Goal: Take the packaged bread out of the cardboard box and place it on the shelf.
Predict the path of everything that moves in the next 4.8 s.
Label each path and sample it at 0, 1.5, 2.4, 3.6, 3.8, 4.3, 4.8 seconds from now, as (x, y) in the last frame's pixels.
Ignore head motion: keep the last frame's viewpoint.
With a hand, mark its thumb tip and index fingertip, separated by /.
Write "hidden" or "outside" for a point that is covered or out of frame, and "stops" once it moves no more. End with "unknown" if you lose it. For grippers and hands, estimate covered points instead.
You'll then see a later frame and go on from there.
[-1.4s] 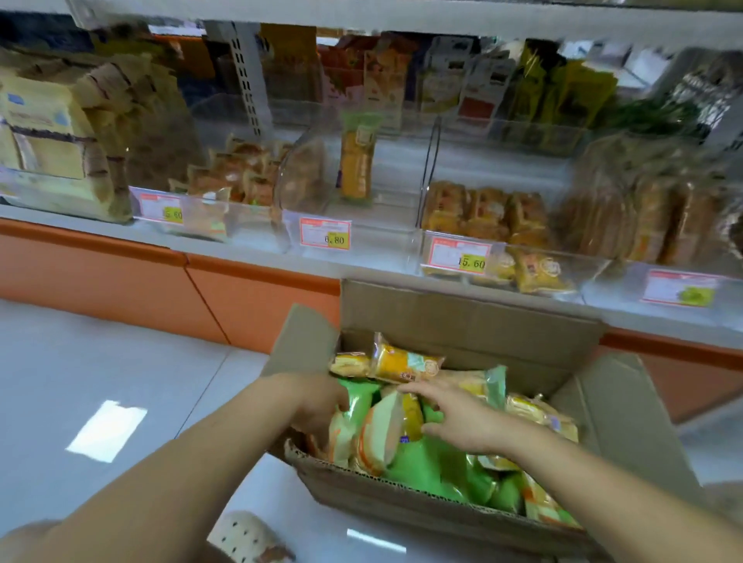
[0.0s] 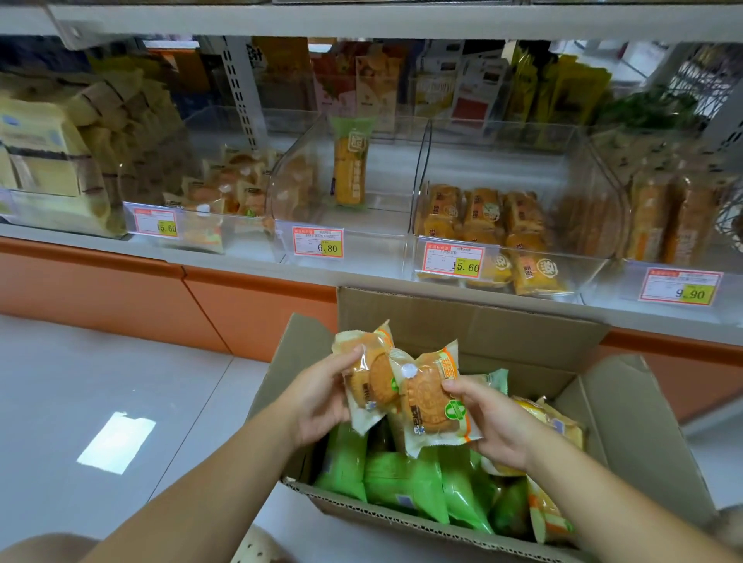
round bun in clear wrapper: (369, 377) (337, 384) (195, 261) (134, 228) (139, 195) (221, 120) (220, 142)
round bun in clear wrapper: (432, 398) (420, 376) (296, 257) (269, 160) stops
left hand: (367, 355)/(383, 357) (348, 398)/(343, 373) (213, 269)/(213, 240) (150, 243)/(137, 204) (152, 214)/(130, 161) (157, 189)/(101, 161) (161, 189)/(103, 159)
right hand: (436, 387)/(420, 384) (418, 380)/(436, 365) (244, 251)/(273, 229) (145, 190)/(122, 143) (145, 194)/(114, 132) (214, 116)/(231, 97) (214, 135)/(238, 111)

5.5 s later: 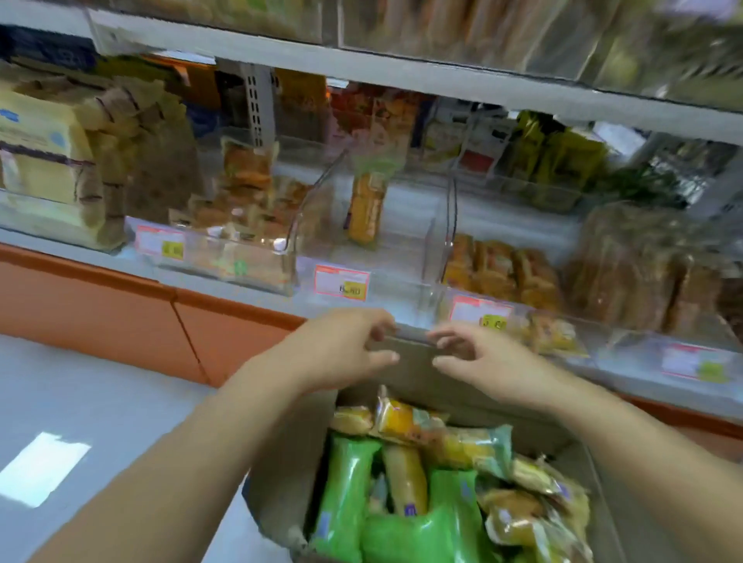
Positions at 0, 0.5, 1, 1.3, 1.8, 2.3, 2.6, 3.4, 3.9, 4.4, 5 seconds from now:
small orange cake packet: (406, 420) (406, 420) (402, 425) (457, 419) (479, 463) (497, 447) (495, 438) (497, 224) (472, 235) stops
small orange cake packet: (352, 420) (365, 421) (376, 422) (379, 423) (426, 424) (456, 472) (447, 463) (434, 255) (433, 235) (533, 204) (496, 241)
left hand: (399, 368)/(400, 336) (396, 441)/(396, 384) (365, 443)/(369, 397) (374, 438)/(368, 382) (412, 443)/(421, 415) (449, 480)/(435, 451) (453, 455)/(448, 451) (448, 243)/(434, 242) (439, 221)/(431, 223) (463, 224)/(442, 195) (458, 239)/(445, 213)
right hand: (437, 370)/(427, 347) (487, 446)/(477, 418) (415, 456)/(429, 425) (450, 446)/(470, 425) (472, 461)/(463, 457) (487, 456)/(466, 441) (487, 441)/(483, 427) (483, 210)/(483, 224) (486, 198)/(482, 210) (519, 217)/(535, 209) (495, 235)/(510, 231)

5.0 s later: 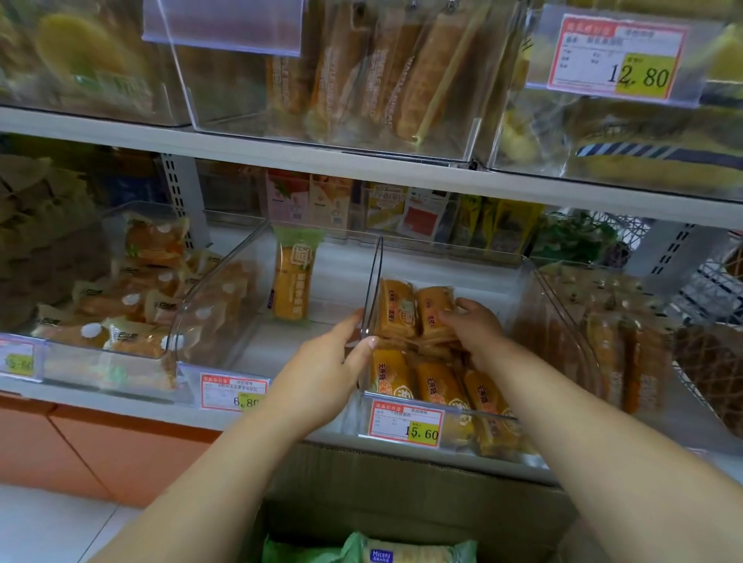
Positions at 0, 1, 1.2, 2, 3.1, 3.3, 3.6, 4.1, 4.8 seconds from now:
green-wrapped long bread: (416, 551) (416, 551) (416, 551) outside (352, 370) (295, 271) (325, 272) (334, 274) (336, 277)
green-wrapped long bread: outside outside outside outside (185, 406) (154, 297) (170, 267) (205, 255) (255, 277)
left hand: (375, 331)/(363, 296) (410, 530)/(422, 488) outside outside (242, 365)/(234, 344) (202, 280)/(192, 267) (214, 254)/(194, 243) (232, 241)/(219, 227) (272, 281)/(244, 238)
right hand: (433, 307)/(452, 299) (492, 464)/(472, 436) outside/(448, 543) outside (392, 326)/(406, 306) (310, 255)/(336, 233) (318, 254)/(340, 230) (327, 249)/(340, 230) (255, 251)/(270, 238)

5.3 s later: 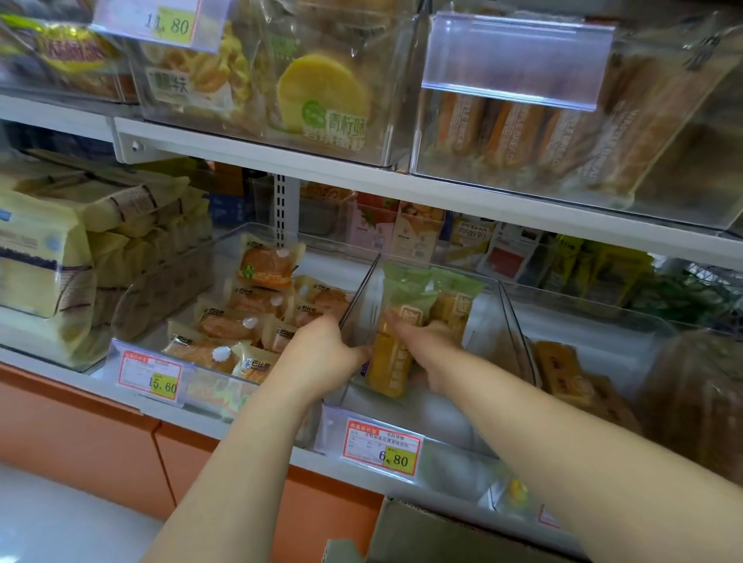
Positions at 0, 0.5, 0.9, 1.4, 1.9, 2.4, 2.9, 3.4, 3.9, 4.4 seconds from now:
green-wrapped long bread: outside outside outside outside outside outside outside outside (347, 395) (313, 321)
green-wrapped long bread: hidden hidden hidden outside outside outside outside outside (541, 357) (440, 345)
left hand: (372, 343)/(355, 314) (380, 337)/(356, 296) (415, 369)/(403, 322) outside outside outside outside outside (405, 396)/(381, 368) (343, 314)/(349, 308)
right hand: (383, 312)/(399, 324) (373, 335)/(399, 327) (444, 352)/(457, 313) outside outside outside outside outside (498, 313)/(507, 303) (448, 322)/(443, 327)

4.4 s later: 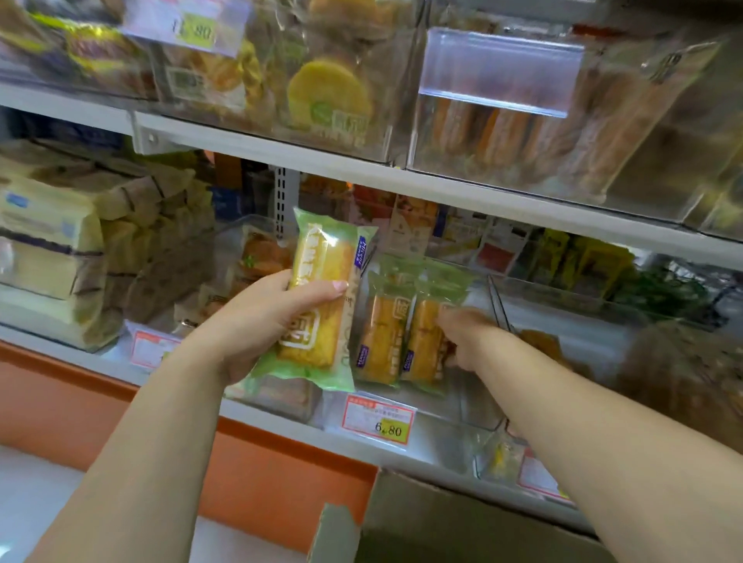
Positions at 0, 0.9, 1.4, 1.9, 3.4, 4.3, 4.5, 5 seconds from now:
green-wrapped long bread: (316, 302) (454, 306) (395, 310) (376, 344) (394, 344) stops
left hand: (344, 294)/(349, 292) (408, 326)/(384, 288) (416, 316)/(391, 241) (346, 316)/(339, 298) outside outside outside outside/(507, 485)
right hand: (439, 311)/(434, 316) (487, 308)/(479, 295) (389, 345)/(390, 272) (356, 356)/(368, 347) outside outside outside outside/(582, 499)

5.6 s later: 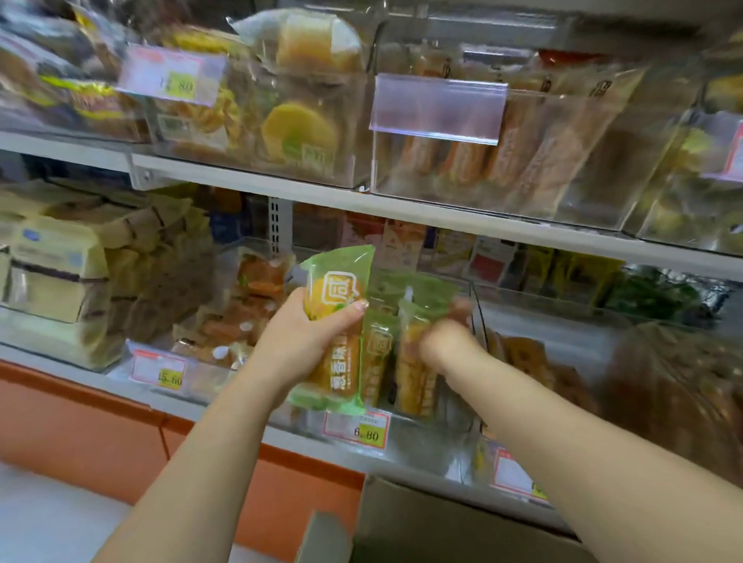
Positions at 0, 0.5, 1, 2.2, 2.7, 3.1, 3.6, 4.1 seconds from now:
green-wrapped long bread: (435, 293) (435, 293) (429, 289) (406, 327) (406, 327) (406, 327) (406, 327) hidden
green-wrapped long bread: (333, 331) (361, 341) (366, 338) (366, 336) (364, 336) (364, 336) (362, 336) (395, 314)
green-wrapped long bread: (418, 360) (416, 362) (416, 362) (446, 355) (441, 342) (438, 344) (437, 342) (430, 354)
left hand: (367, 304)/(341, 297) (397, 319)/(373, 307) (400, 311)/(384, 309) (400, 314)/(373, 303) (393, 316)/(365, 301) (394, 316)/(365, 301) (394, 315)/(365, 301) (421, 315)/(386, 275)
right hand: (409, 340)/(433, 317) (437, 285)/(434, 280) (428, 305)/(442, 291) (436, 318)/(469, 303) (432, 320)/(443, 284) (429, 333)/(449, 286) (437, 340)/(445, 284) (398, 294)/(402, 262)

